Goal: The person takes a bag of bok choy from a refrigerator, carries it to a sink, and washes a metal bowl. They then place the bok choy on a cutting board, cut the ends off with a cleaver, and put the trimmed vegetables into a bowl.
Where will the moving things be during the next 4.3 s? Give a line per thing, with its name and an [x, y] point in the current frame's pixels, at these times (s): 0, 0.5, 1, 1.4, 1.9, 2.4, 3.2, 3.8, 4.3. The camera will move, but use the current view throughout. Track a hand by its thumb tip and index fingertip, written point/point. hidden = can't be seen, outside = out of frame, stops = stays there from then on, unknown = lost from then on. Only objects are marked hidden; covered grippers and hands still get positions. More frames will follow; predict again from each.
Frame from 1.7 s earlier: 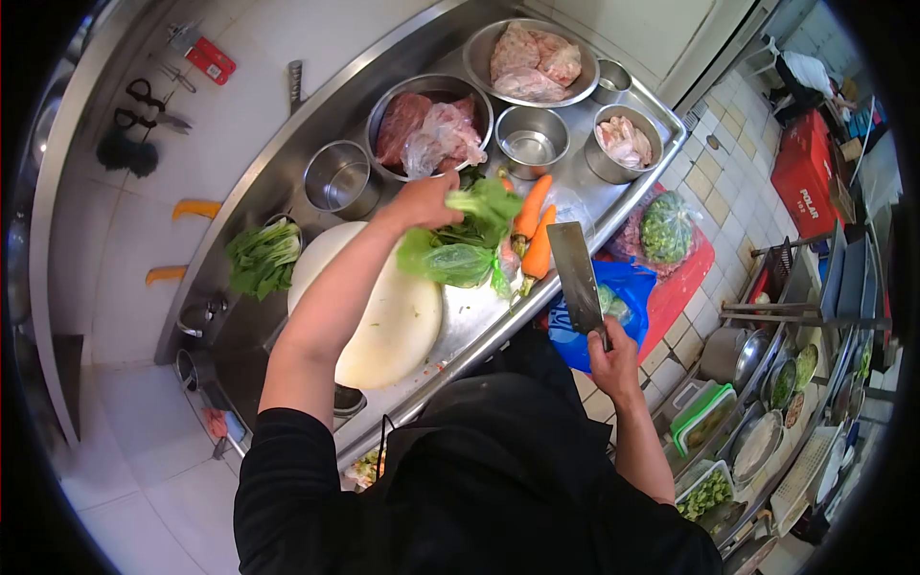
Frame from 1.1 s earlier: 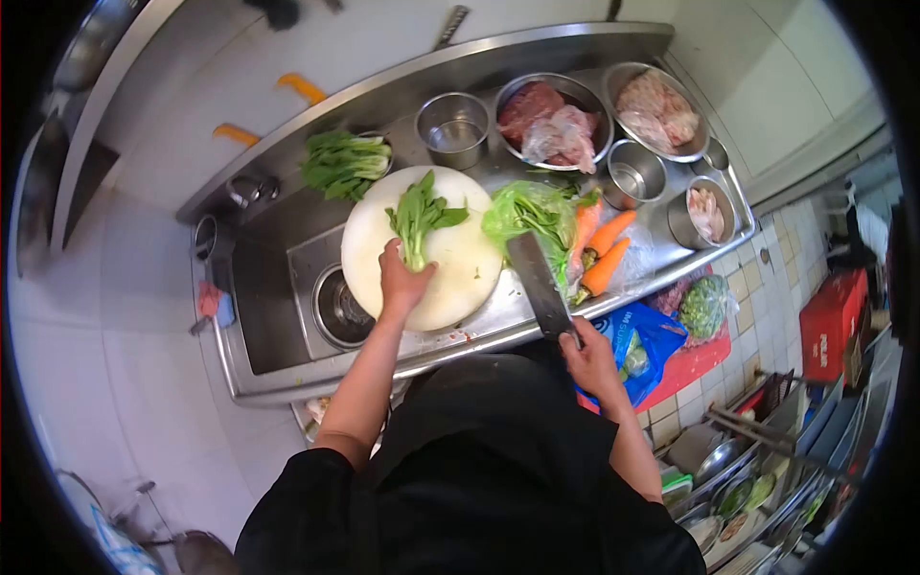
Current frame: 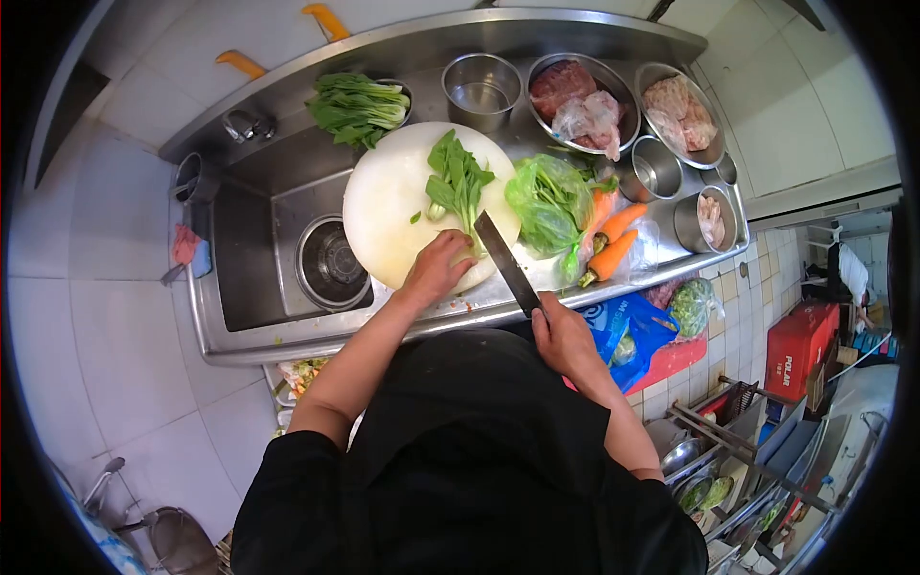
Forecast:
cleaver with wooden handle: [509, 266] [509, 266] [492, 261] [491, 242] [572, 250] [591, 274] [487, 249] [505, 270] [501, 269]
bunch of bok choy: [459, 183] [459, 183] [459, 183] [458, 181] [461, 177] [450, 174] [458, 203] stops
left hand: [470, 260]/[470, 238] [478, 256]/[479, 239] [476, 257]/[474, 241] [471, 263]/[477, 244] [476, 217]/[491, 202] [371, 101]/[373, 83] [462, 252]/[462, 229] [471, 251]/[468, 235] [474, 253]/[472, 235]
right hand: [538, 309]/[540, 295] [533, 311]/[540, 303] [520, 312]/[529, 304] [515, 280]/[524, 274] [584, 297]/[586, 293] [596, 328]/[598, 323] [518, 285]/[525, 282] [534, 310]/[542, 307] [528, 312]/[533, 306]

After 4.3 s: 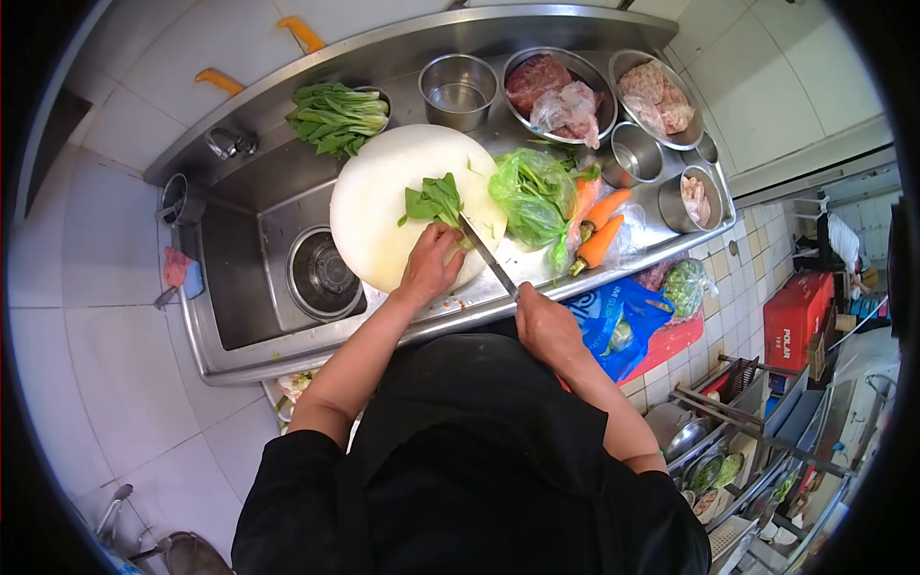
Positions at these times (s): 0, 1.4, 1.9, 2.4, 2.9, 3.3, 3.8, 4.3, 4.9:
cleaver with wooden handle: [490, 259] [577, 254] [551, 236] [393, 239] [543, 183] stops
green plastic bag: [532, 197] [532, 197] [532, 197] [532, 197] [549, 192] [523, 199] [518, 191] [533, 225] [528, 215]
bunch of bok choy: [437, 204] [408, 160] [358, 108] hidden hidden hidden hidden hidden hidden
bunch of bok choy: hidden hidden hidden [548, 174] [566, 177] [533, 199] [539, 199] [543, 200] [583, 207]
left hand: [463, 250]/[459, 232] [396, 160]/[407, 138] [365, 110]/[374, 78] [476, 134]/[477, 107] [532, 155]/[540, 148] [493, 168]/[494, 150] [501, 156]/[508, 136] [533, 180]/[525, 166] [512, 156]/[517, 152]
right hand: [521, 303]/[526, 297] [588, 315]/[593, 314] [563, 319]/[567, 313] [427, 293]/[408, 267] [540, 228]/[534, 221] [533, 237]/[527, 232] [514, 183]/[528, 166] [540, 193]/[553, 177] [598, 204]/[604, 174]

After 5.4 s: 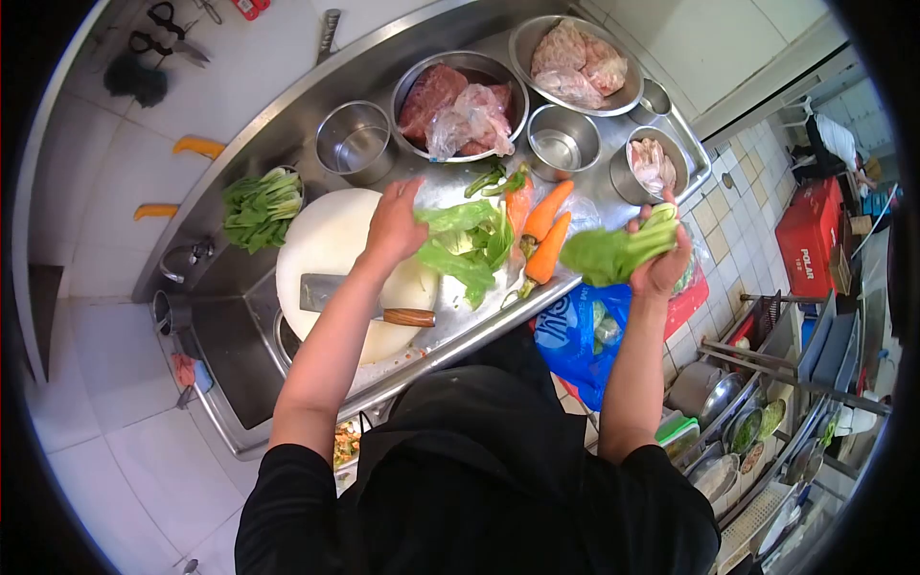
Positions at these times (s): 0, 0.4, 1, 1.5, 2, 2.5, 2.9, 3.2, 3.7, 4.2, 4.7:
cleaver with wooden handle: [323, 293] [323, 293] [323, 293] [323, 293] [323, 293] [342, 300] [413, 312] [424, 313] [388, 319] [374, 327] [373, 327]
green plastic bag: [461, 244] [476, 281] [267, 310] [314, 508] [359, 496] stops
bunch of bok choy: [620, 247] [580, 279] [505, 260] [407, 260] [321, 232] [354, 250] [354, 250] [353, 261] [343, 239] stops
left hand: [419, 217]/[423, 182] [458, 280]/[494, 227] [209, 385]/[206, 366] [286, 531]/[282, 525] [280, 467]/[260, 468] [285, 330]/[279, 327] [305, 263]/[298, 266] [333, 291]/[323, 288] [343, 328]/[333, 314] [348, 330]/[343, 321] [348, 330]/[344, 320]
right hand: [667, 226]/[663, 192] [601, 238]/[601, 209] [475, 260]/[458, 218] [339, 297]/[311, 274] [290, 303]/[258, 299] [386, 333]/[372, 314] [458, 361]/[448, 333] [457, 359]/[451, 340] [422, 349]/[422, 335] [408, 355]/[407, 342] [409, 348]/[407, 339]

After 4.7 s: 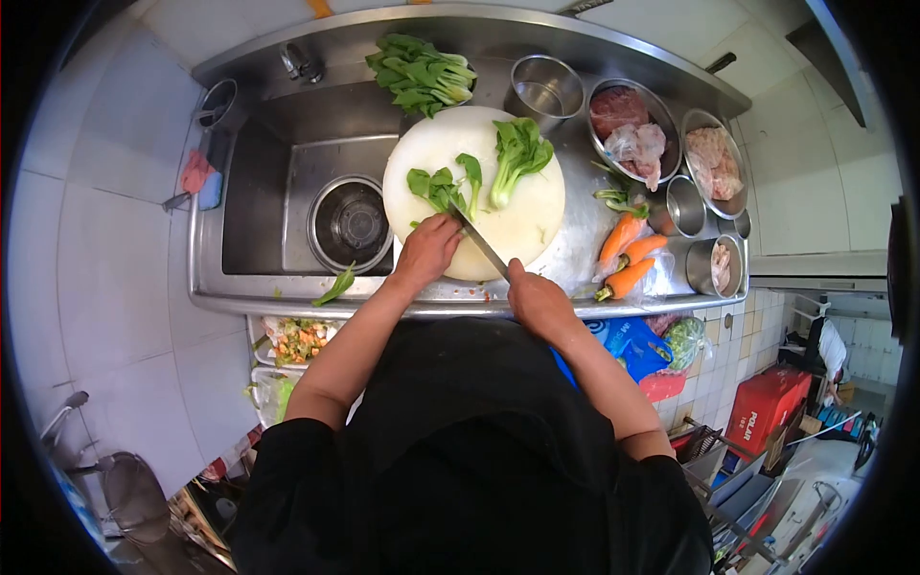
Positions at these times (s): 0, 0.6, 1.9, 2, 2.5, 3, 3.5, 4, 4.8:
cleaver with wooden handle: [483, 246] [571, 236] [539, 206] [550, 207] [620, 236] [540, 187] [520, 186] stops
bunch of bok choy: [517, 157] [521, 160] [510, 169] [512, 169] [498, 187] [453, 204] [426, 133] [438, 72] hidden
metal bowl of trimmed bok choy: [424, 75] [424, 75] [424, 75] [424, 75] [424, 75] [424, 75] [424, 75] [424, 75] [415, 93]
green chili peppers: [620, 198] [620, 198] [620, 198] [620, 198] [620, 198] [620, 198] [621, 197] [617, 203] [628, 411]
left hand: [458, 234]/[460, 222] [489, 198]/[503, 177] [511, 228]/[514, 211] [505, 221]/[511, 204] [507, 196]/[535, 179] [452, 227]/[478, 200] [438, 143]/[440, 113] [448, 83]/[453, 52] [426, 60]/[424, 63]
right hand: [519, 283]/[520, 275] [584, 280]/[592, 271] [562, 250]/[566, 243] [574, 253]/[578, 244] [627, 280]/[629, 264] [570, 239]/[572, 223] [611, 210]/[610, 189] [613, 205]/[608, 177] [627, 401]/[635, 394]

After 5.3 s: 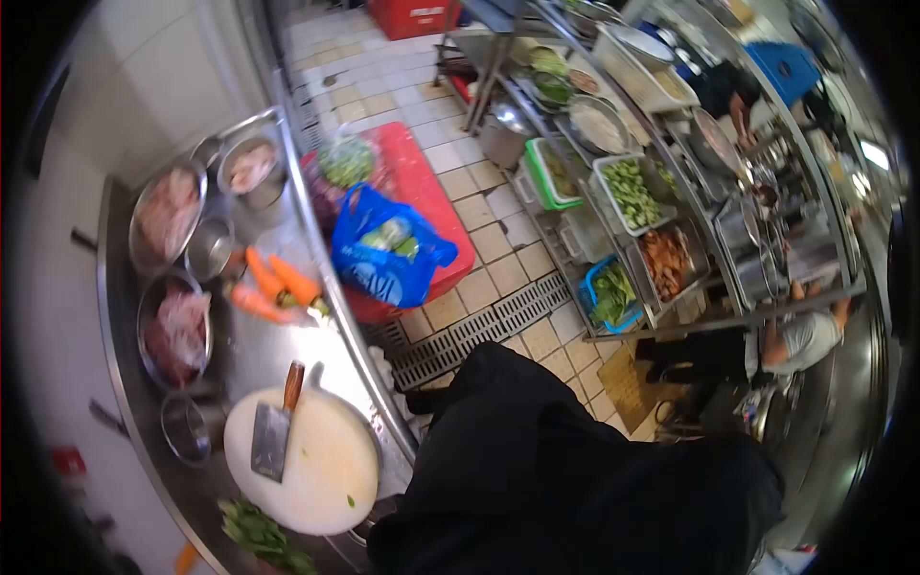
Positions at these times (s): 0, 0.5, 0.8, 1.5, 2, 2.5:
metal bowl of trimmed bok choy: [263, 535] [327, 565] outside outside outside [533, 561]
wide metal bowl with round foil plate: [643, 46] [643, 46] [640, 44] [539, 40] [353, 555] [385, 537]
left hand: [249, 535]/[256, 523] [281, 430]/[287, 423] [328, 427]/[332, 420] outside outside outside
right hand: [626, 445]/[626, 447] [677, 144]/[672, 147] [657, 53]/[651, 59] [587, 69]/[575, 70] [362, 521]/[359, 518] [383, 502]/[377, 494]

